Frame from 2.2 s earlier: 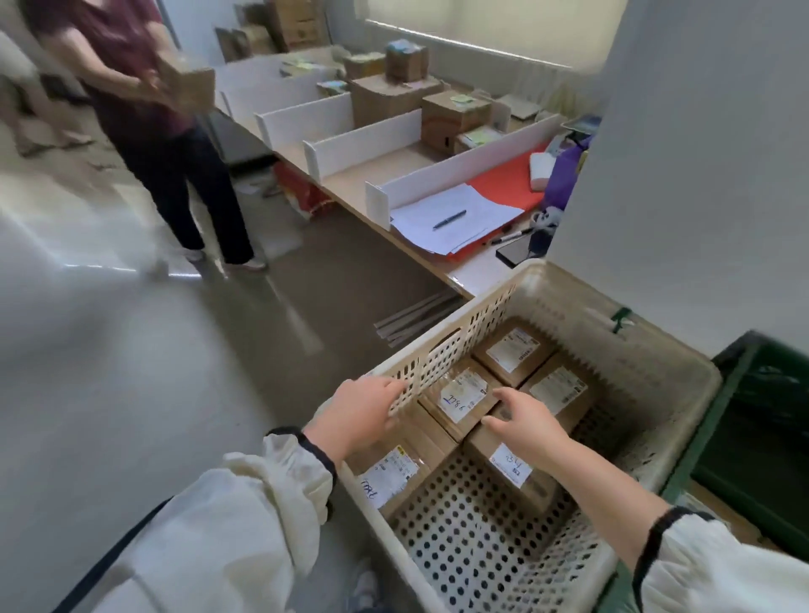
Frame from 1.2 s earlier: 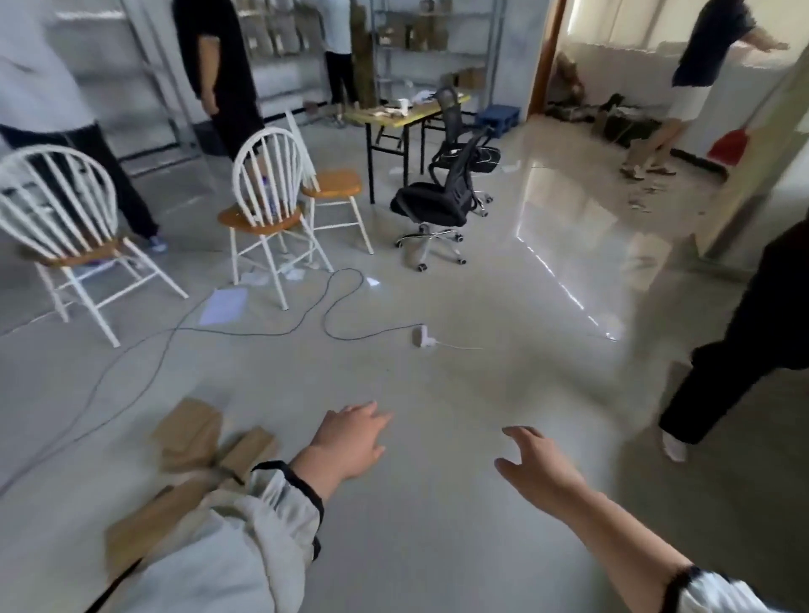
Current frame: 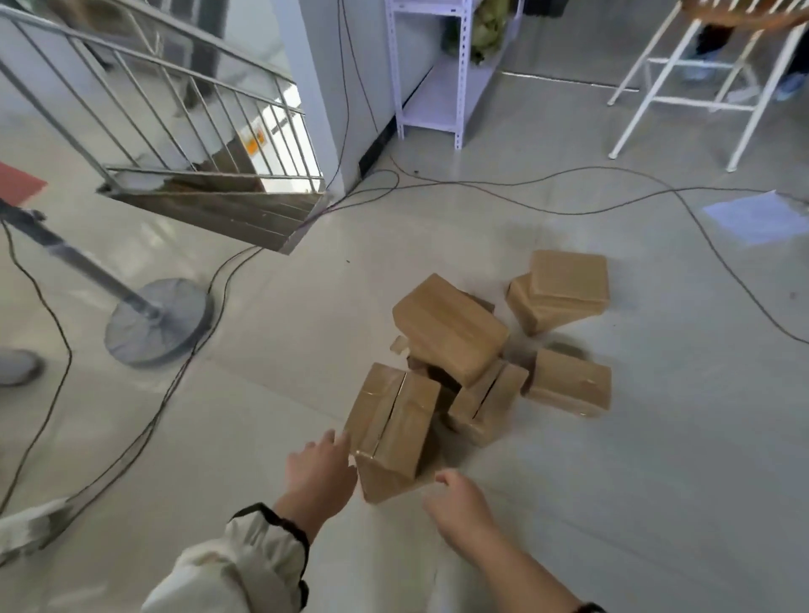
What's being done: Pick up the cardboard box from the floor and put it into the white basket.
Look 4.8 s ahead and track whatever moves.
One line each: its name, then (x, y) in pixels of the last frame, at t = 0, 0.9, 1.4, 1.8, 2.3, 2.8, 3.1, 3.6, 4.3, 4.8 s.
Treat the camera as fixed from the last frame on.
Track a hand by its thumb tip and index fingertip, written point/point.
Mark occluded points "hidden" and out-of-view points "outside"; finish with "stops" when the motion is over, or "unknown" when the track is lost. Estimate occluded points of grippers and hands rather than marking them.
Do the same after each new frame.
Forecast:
cardboard box with green print and torn tape: (392, 420) (388, 417) (384, 424) (385, 418) (385, 414) (386, 423) (386, 433) (389, 429) (385, 440) (387, 437)
left hand: (352, 462)/(349, 435) (358, 390)/(350, 368) (365, 400)/(367, 416) (384, 397)/(377, 409) (364, 425)/(360, 433) (359, 423)/(354, 433) (364, 431)/(353, 441) (366, 376)/(365, 378) (343, 459)/(345, 456) (346, 430)/(348, 434)
right hand: (425, 493)/(431, 478) (405, 427)/(410, 423) (412, 418)/(415, 402) (399, 394)/(391, 400) (405, 394)/(398, 398) (429, 406)/(429, 398) (429, 426)/(420, 425) (439, 433)/(436, 455) (423, 419)/(419, 408) (422, 417)/(421, 416)

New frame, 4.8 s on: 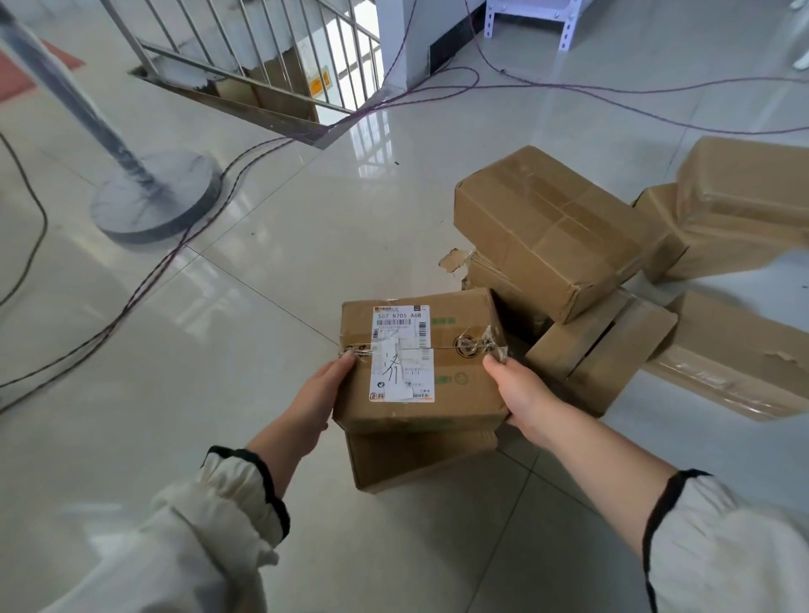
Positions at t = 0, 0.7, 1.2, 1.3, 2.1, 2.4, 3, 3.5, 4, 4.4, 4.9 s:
cardboard box with green print and torn tape: (421, 363) (457, 247) hidden hidden hidden hidden hidden hidden hidden hidden hidden
left hand: (353, 351)/(356, 363) (338, 233)/(366, 240) unknown
right hand: (483, 354)/(479, 357) (592, 251)/(566, 271) unknown

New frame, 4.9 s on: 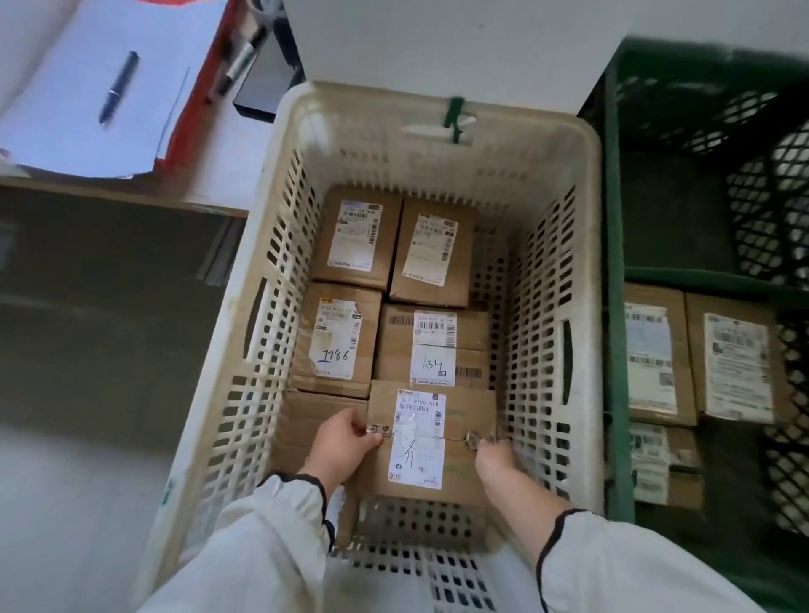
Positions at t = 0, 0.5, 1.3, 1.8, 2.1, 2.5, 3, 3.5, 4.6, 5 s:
cardboard box with green print and torn tape: (430, 442) (426, 438) (420, 469) (411, 515) (411, 515) hidden hidden hidden hidden hidden
left hand: (381, 436)/(365, 433) (381, 428)/(361, 421) (376, 410)/(360, 391) (269, 431)/(211, 352) outside unknown
right hand: (490, 441)/(496, 447) (472, 443)/(479, 450) (430, 407)/(448, 384) (366, 424)/(390, 314) outside/(27, 544) unknown

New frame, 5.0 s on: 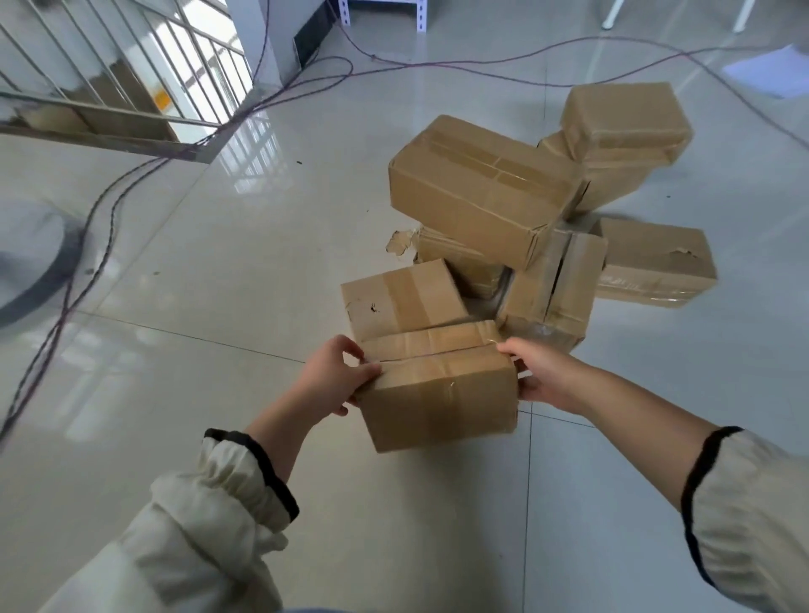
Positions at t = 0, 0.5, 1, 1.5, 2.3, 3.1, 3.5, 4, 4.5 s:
small cardboard box with label marked 1100: (437, 387) (439, 385) (443, 413) (440, 409) (439, 411) (423, 421) (427, 418) (434, 407) hidden
left hand: (380, 363)/(363, 357) (388, 366)/(376, 375) (393, 407)/(375, 406) (394, 397)/(376, 377) (391, 391)/(355, 363) (407, 370)/(399, 373) (404, 388)/(401, 390) (411, 379)/(414, 387) unknown
right hand: (495, 348)/(487, 362) (491, 383)/(488, 369) (497, 403)/(496, 402) (493, 408)/(493, 375) (484, 408)/(492, 342) (437, 486)/(442, 475) (450, 443)/(446, 427) (464, 423)/(455, 413) unknown

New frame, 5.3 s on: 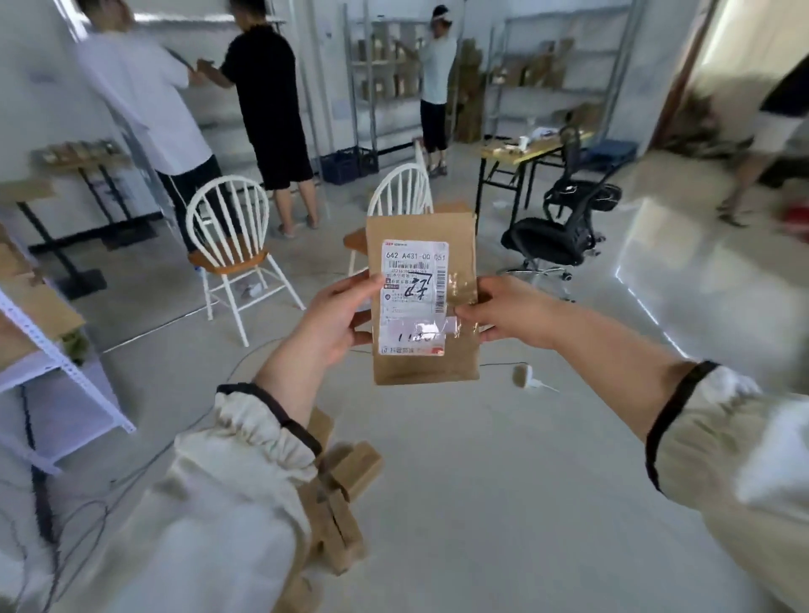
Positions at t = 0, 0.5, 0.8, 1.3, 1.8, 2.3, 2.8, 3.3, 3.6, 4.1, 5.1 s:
small cardboard box with label marked 1100: (423, 297) outside hidden hidden hidden hidden outside hidden hidden outside hidden
left hand: (385, 279)/(391, 277) (763, 293)/(765, 296) outside unknown
right hand: (454, 312)/(450, 303) outside unknown

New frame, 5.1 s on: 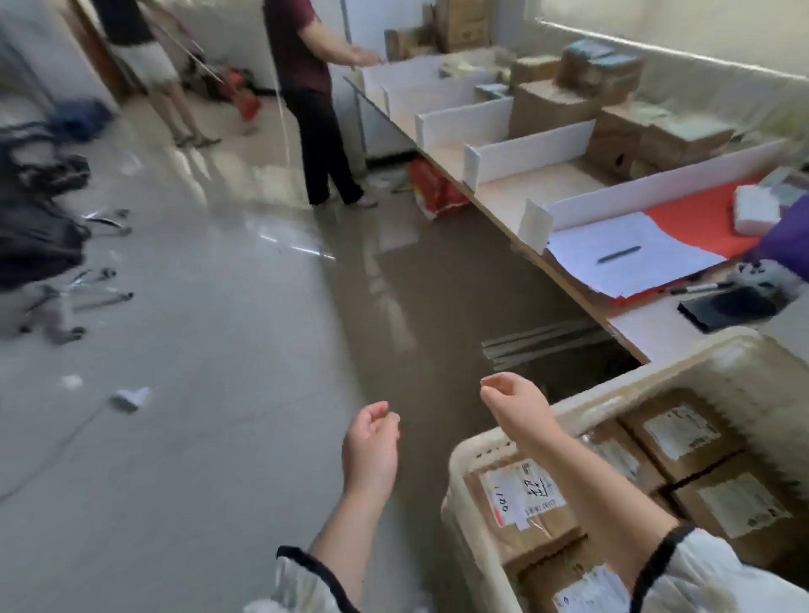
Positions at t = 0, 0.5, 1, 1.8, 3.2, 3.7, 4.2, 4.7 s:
left hand: (392, 421)/(391, 408) outside outside outside outside outside outside outside
right hand: (483, 388)/(477, 382) (142, 515)/(163, 497) outside outside outside outside outside outside

